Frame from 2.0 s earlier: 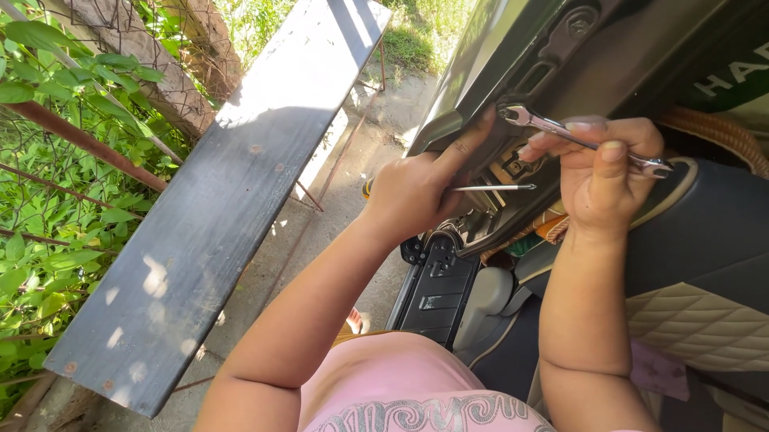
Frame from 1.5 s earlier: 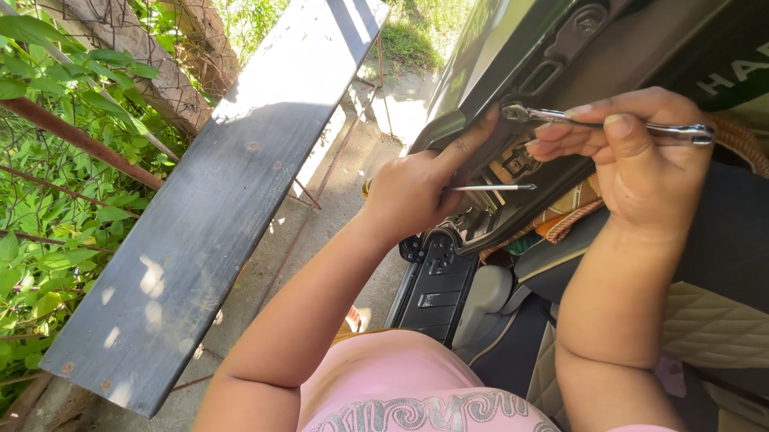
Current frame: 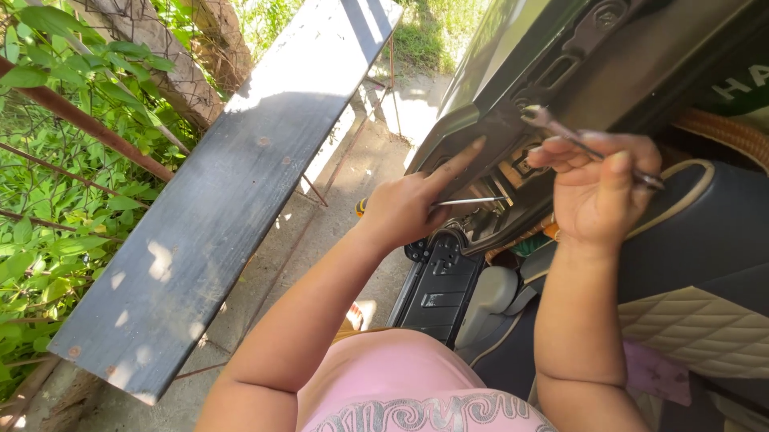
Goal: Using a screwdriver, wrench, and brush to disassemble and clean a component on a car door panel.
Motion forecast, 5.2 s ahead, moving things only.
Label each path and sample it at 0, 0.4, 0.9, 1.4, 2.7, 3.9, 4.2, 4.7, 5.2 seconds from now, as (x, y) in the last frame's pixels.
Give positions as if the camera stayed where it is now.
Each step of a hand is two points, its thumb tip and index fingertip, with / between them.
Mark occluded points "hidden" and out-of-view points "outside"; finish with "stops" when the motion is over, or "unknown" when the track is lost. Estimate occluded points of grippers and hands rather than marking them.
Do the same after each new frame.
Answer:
silver open-end wrenches: (591, 148) (515, 177) (540, 190) (516, 170) (498, 179) (482, 182) stops
yellow and black screwdriver: (433, 205) (414, 220) (409, 222) (415, 218) (427, 221) (450, 228) (444, 224) (456, 226) (434, 201)
left hand: (439, 204)/(475, 147) (424, 220)/(452, 170) (422, 219)/(437, 162) (432, 218)/(448, 156) (443, 217)/(449, 154) (462, 224)/(450, 156) (461, 222)/(458, 156) (469, 226)/(462, 157) (463, 180)/(452, 168)
right hand: (619, 160)/(596, 144) (541, 184)/(521, 172) (560, 195)/(538, 178) (536, 172)/(512, 161) (519, 185)/(502, 174) (495, 190)/(488, 177) (497, 186)/(489, 175) (504, 184)/(494, 173) (498, 186)/(494, 176)

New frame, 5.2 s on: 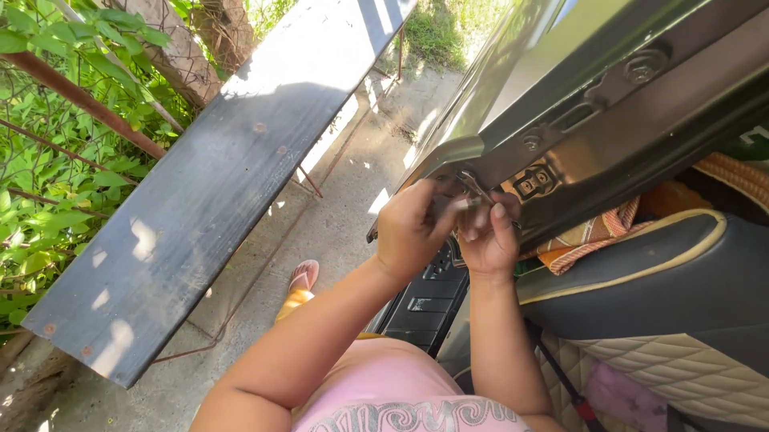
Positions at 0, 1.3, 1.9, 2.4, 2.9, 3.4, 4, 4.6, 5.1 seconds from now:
silver open-end wrenches: (484, 196) (494, 192) (499, 192) (501, 186) (516, 183) (539, 182) (492, 205) (489, 203) (485, 201)
yellow and black screwdriver: (430, 221) (460, 202) (463, 197) (460, 196) (452, 230) (402, 192) (419, 151) (421, 148) (428, 144)
left hand: (463, 201)/(454, 188) (479, 185)/(456, 194) (479, 187)/(466, 186) (477, 184)/(469, 185) (476, 209)/(470, 212) (451, 203)/(396, 149) (467, 183)/(438, 104) (469, 184)/(444, 83) (473, 191)/(445, 85)
right hand: (500, 207)/(496, 196) (490, 185)/(491, 221) (487, 190)/(495, 228) (484, 182)/(494, 222) (535, 194)/(516, 185) (546, 193)/(554, 196) (494, 216)/(502, 210) (490, 213)/(496, 214) (488, 213)/(488, 223)

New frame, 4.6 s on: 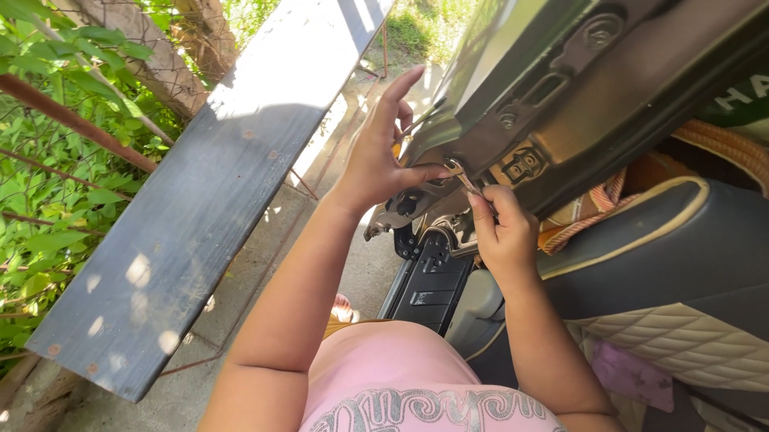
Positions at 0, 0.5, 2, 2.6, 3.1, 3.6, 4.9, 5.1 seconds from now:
silver open-end wrenches: (473, 190) (469, 187) (554, 181) (529, 165) (553, 158) (554, 151) (523, 150) (521, 152)
right hand: (475, 199)/(481, 200) (473, 200)/(475, 209) (564, 186)/(579, 190) (530, 171)/(542, 178) (558, 161)/(573, 167) (566, 159)/(574, 155) (533, 163)/(527, 165) (529, 164)/(521, 168)

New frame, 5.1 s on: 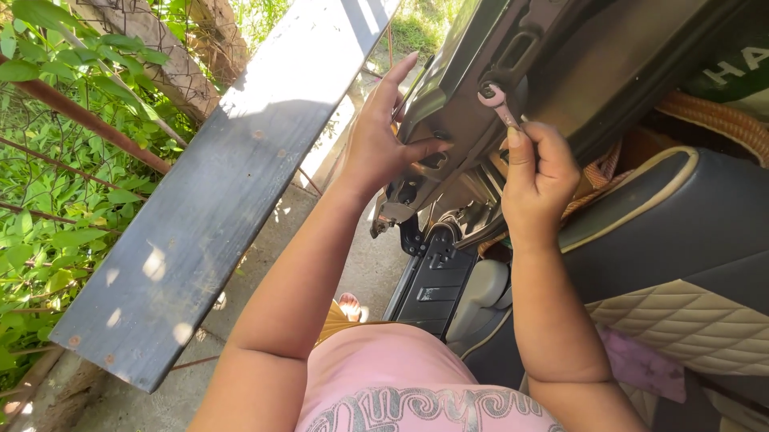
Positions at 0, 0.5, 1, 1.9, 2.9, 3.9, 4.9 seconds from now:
silver open-end wrenches: (511, 122) (518, 131) (627, 83) (601, 60) (589, 70) (474, 163) (482, 144)
left hand: (448, 145)/(414, 57) (443, 149)/(424, 60) (444, 145)/(424, 58) (446, 146)/(426, 56) (442, 146)/(421, 59) (447, 151)/(422, 75) (442, 147)/(427, 66)
right hand: (518, 133)/(512, 139) (525, 145)/(527, 147) (629, 85)/(629, 95) (603, 68)/(598, 88) (588, 74)/(587, 99) (479, 166)/(484, 171) (483, 147)/(505, 124)

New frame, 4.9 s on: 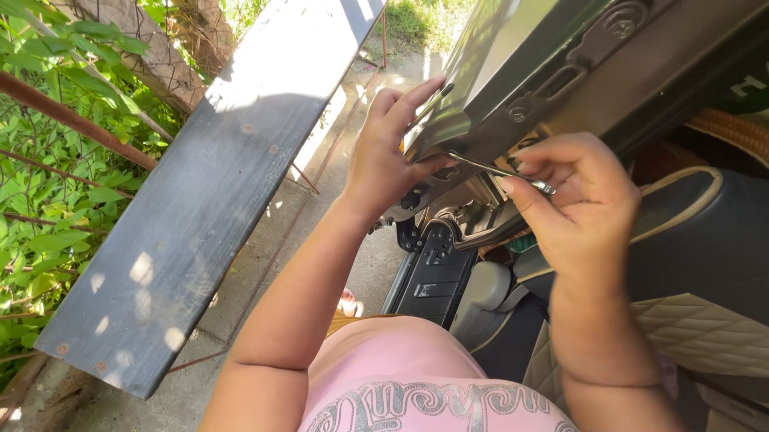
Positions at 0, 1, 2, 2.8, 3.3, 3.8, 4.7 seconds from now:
silver open-end wrenches: (501, 173) (429, 179) (458, 185) (483, 164) (497, 233) (664, 377) (590, 342)
yellow and black screwdriver: (406, 137) (399, 146) (393, 139) (394, 137) (398, 136) (377, 160) (454, 266)
left hand: (452, 164)/(439, 81) (456, 171)/(403, 104) (455, 165)/(414, 90) (434, 155)/(405, 73) (457, 162)/(406, 74) (426, 172)/(367, 108) (476, 238)/(496, 237)
right hand: (502, 175)/(527, 154) (379, 209)/(359, 197) (449, 209)/(443, 207) (450, 180)/(459, 200) (510, 271)/(507, 267) (660, 380)/(663, 372) (488, 339)/(474, 290)

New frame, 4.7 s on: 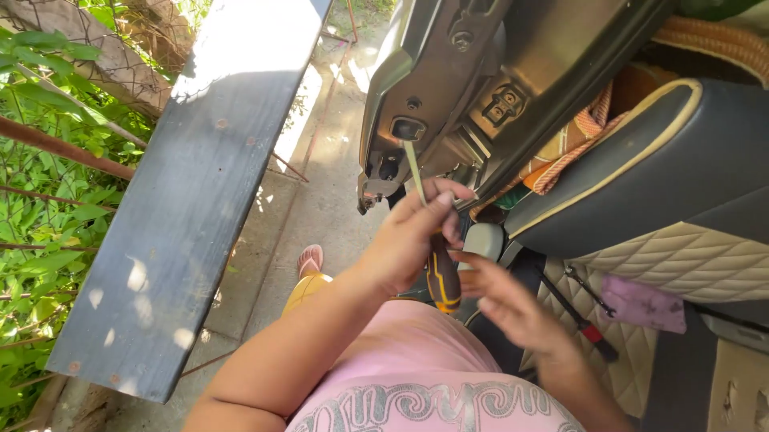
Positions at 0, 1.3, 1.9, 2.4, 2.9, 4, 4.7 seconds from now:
yellow and black screwdriver: (430, 228) (407, 214) (400, 216) (410, 212) (403, 213) (418, 216) (399, 211)
left hand: (448, 196)/(470, 192) (407, 113)/(427, 115) (405, 112)/(426, 113) (404, 111)/(428, 114) (416, 154)/(419, 164) (418, 150)/(428, 141) (409, 145)/(422, 135)
right hand: (476, 299)/(458, 252) (408, 256)/(385, 244) (401, 259)/(380, 250) (394, 254)/(390, 229) (424, 238)/(394, 219) (435, 269)/(384, 255) (402, 259)/(367, 238)

